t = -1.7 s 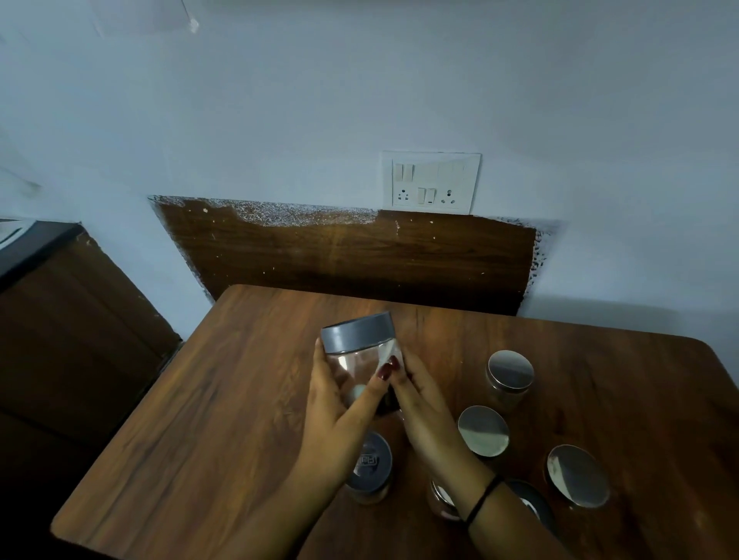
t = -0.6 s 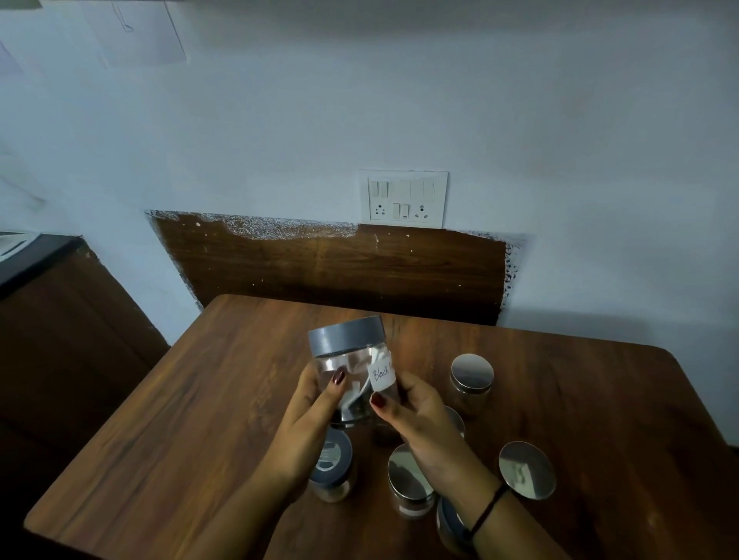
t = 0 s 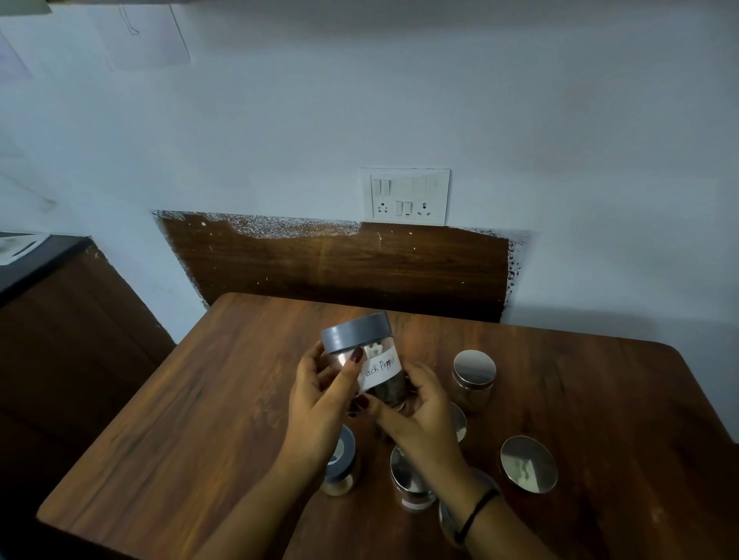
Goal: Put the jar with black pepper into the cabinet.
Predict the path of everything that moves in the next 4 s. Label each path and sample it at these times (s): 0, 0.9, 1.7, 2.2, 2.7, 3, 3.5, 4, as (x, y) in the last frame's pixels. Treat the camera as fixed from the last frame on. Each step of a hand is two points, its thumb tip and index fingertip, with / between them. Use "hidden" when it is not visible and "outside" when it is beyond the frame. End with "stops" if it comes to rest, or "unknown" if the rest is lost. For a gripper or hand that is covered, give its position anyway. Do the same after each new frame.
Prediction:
black pepper jar with grey lid: (365, 363) (372, 365) (375, 346) (289, 229) (151, 38) outside outside outside
left hand: (355, 363)/(339, 336) (349, 357)/(365, 344) (344, 343)/(349, 312) (281, 267)/(278, 226) (174, 105)/(181, 60) (106, 4)/outside outside outside
right hand: (362, 394)/(383, 360) (387, 380)/(382, 355) (386, 359)/(389, 332) (311, 247)/(324, 227) (196, 77)/(239, 63) (148, 1)/outside outside outside

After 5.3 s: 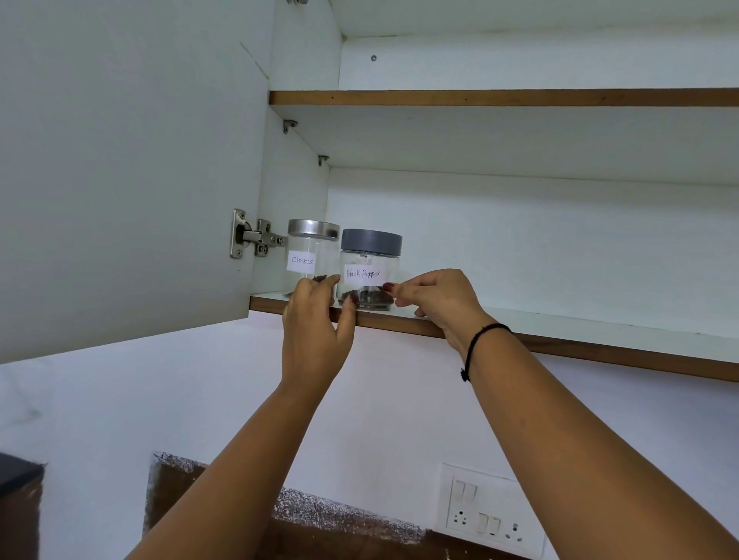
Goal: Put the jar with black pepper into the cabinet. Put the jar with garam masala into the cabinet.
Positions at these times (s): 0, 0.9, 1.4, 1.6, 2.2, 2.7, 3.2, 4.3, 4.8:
black pepper jar with grey lid: (368, 269) (381, 282) hidden hidden hidden hidden hidden hidden hidden
left hand: (350, 297)/(338, 277) (410, 384)/(395, 360) outside outside outside outside outside outside outside
right hand: (384, 283)/(393, 293) (453, 379)/(442, 375) outside outside outside outside outside outside outside

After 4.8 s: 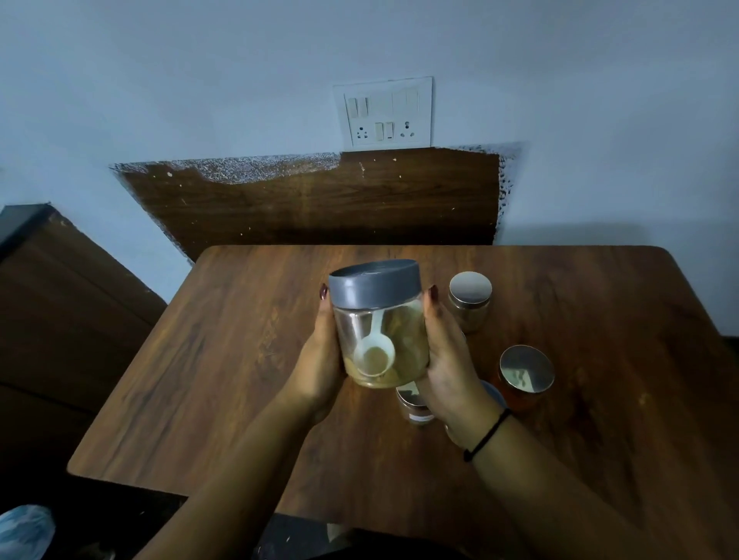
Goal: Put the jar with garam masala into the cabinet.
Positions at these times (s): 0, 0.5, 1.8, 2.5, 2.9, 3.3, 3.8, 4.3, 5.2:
garam masala jar with grey lid: (379, 323) (391, 328) (389, 298) (399, 288) (391, 285) (381, 283) (377, 290) (390, 280) (290, 68)
left hand: (329, 295)/(379, 300) (340, 294)/(398, 297) (340, 279)/(387, 288) (335, 277)/(375, 288) (346, 279)/(402, 288) (341, 274)/(384, 279) (316, 328)/(333, 306) (364, 282)/(380, 283) (282, 143)/(254, 85)
right hand: (422, 288)/(390, 289) (442, 294)/(428, 308) (398, 315)/(418, 291) (413, 292)/(417, 279) (426, 285)/(409, 287) (424, 287)/(423, 269) (384, 311)/(402, 265) (394, 316)/(418, 273) (320, 146)/(352, 77)

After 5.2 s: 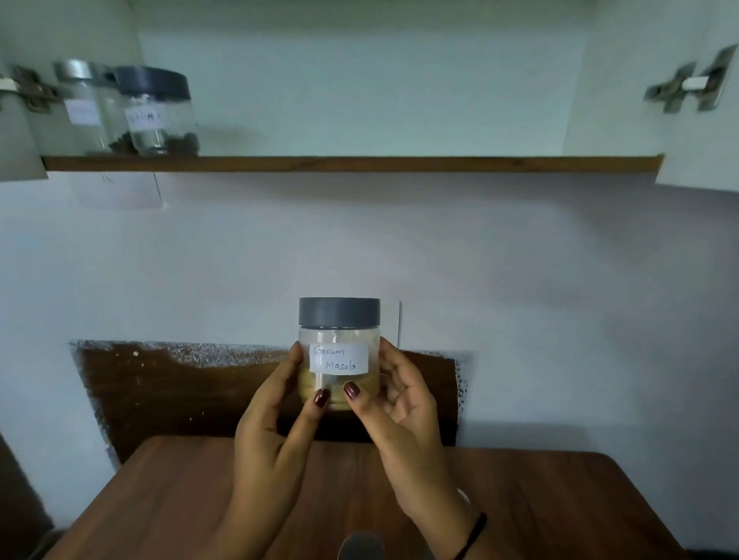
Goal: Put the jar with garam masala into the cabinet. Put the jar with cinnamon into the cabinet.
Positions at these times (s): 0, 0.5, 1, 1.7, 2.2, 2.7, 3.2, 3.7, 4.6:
garam masala jar with grey lid: (339, 352) (249, 202) (191, 94) (203, 105) (206, 110) (206, 110) (196, 108) (196, 108) hidden
left hand: (320, 399)/(298, 344) (240, 244)/(222, 198) (189, 143)/(172, 90) (198, 128)/(194, 103) (201, 138)/(190, 117) (202, 137)/(191, 129) (203, 140)/(186, 128) (196, 151)/(188, 127) (307, 452)/(326, 456)
right hand: (346, 397)/(372, 344) (261, 241)/(291, 193) (210, 138)/(232, 85) (211, 133)/(230, 99) (224, 138)/(247, 125) (235, 137)/(251, 128) (232, 141)/(246, 97) (188, 197)/(195, 206) (351, 461)/(356, 492)

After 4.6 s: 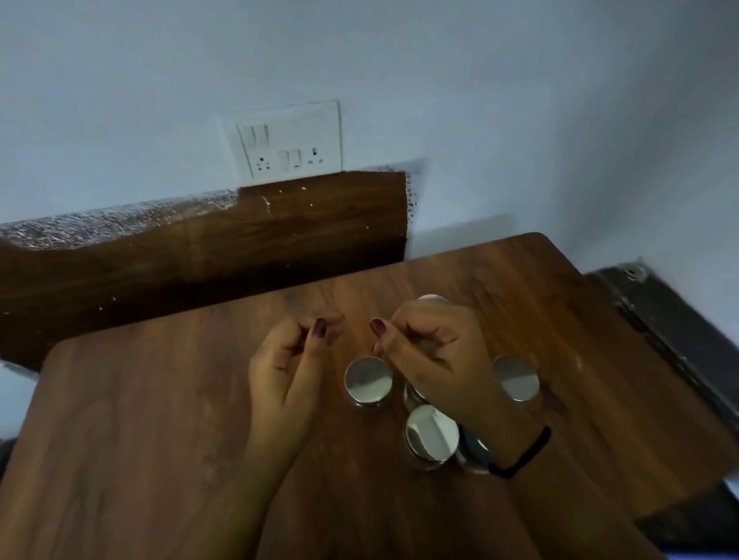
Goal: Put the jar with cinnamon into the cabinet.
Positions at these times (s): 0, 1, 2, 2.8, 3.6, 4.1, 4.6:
cinnamon jar with silver lid: (431, 438) (442, 437) (489, 402) (494, 361) (511, 351) (490, 349) (492, 352)
left hand: (314, 324)/(336, 320) (451, 438)/(421, 401) (440, 370)/(409, 366) (398, 349)/(424, 336) (438, 335)/(449, 331) (389, 339)/(424, 335) (394, 340)/(444, 328)
right hand: (380, 319)/(390, 348) (446, 414)/(435, 410) (452, 442)/(451, 361) (494, 366)/(451, 332) (470, 382)/(470, 314) (496, 376)/(473, 328) (496, 349)/(474, 314)

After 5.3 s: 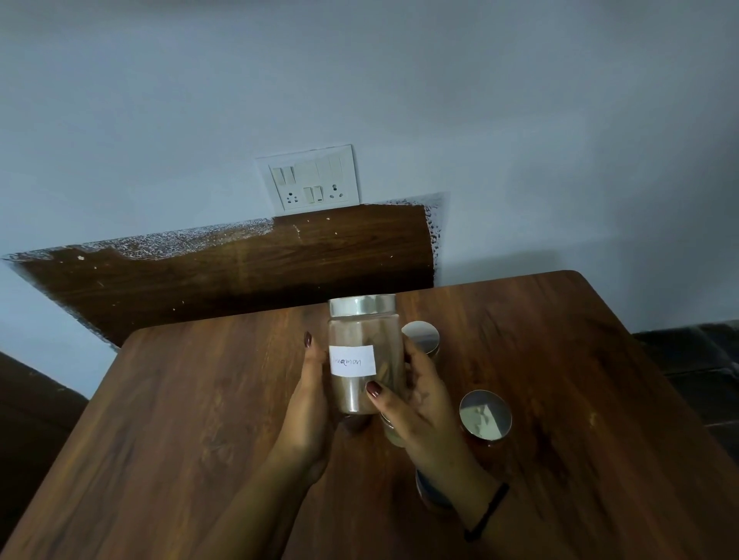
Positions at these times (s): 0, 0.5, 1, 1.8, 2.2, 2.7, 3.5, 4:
cinnamon jar with silver lid: (366, 354) (347, 350) (317, 250) outside outside outside outside outside
left hand: (316, 342)/(365, 344) (310, 328)/(348, 325) (275, 239)/(299, 236) (204, 49)/(205, 2) outside outside outside outside
right hand: (364, 381)/(386, 332) (369, 370)/(379, 321) (323, 306)/(353, 240) (266, 78)/outside outside outside outside outside

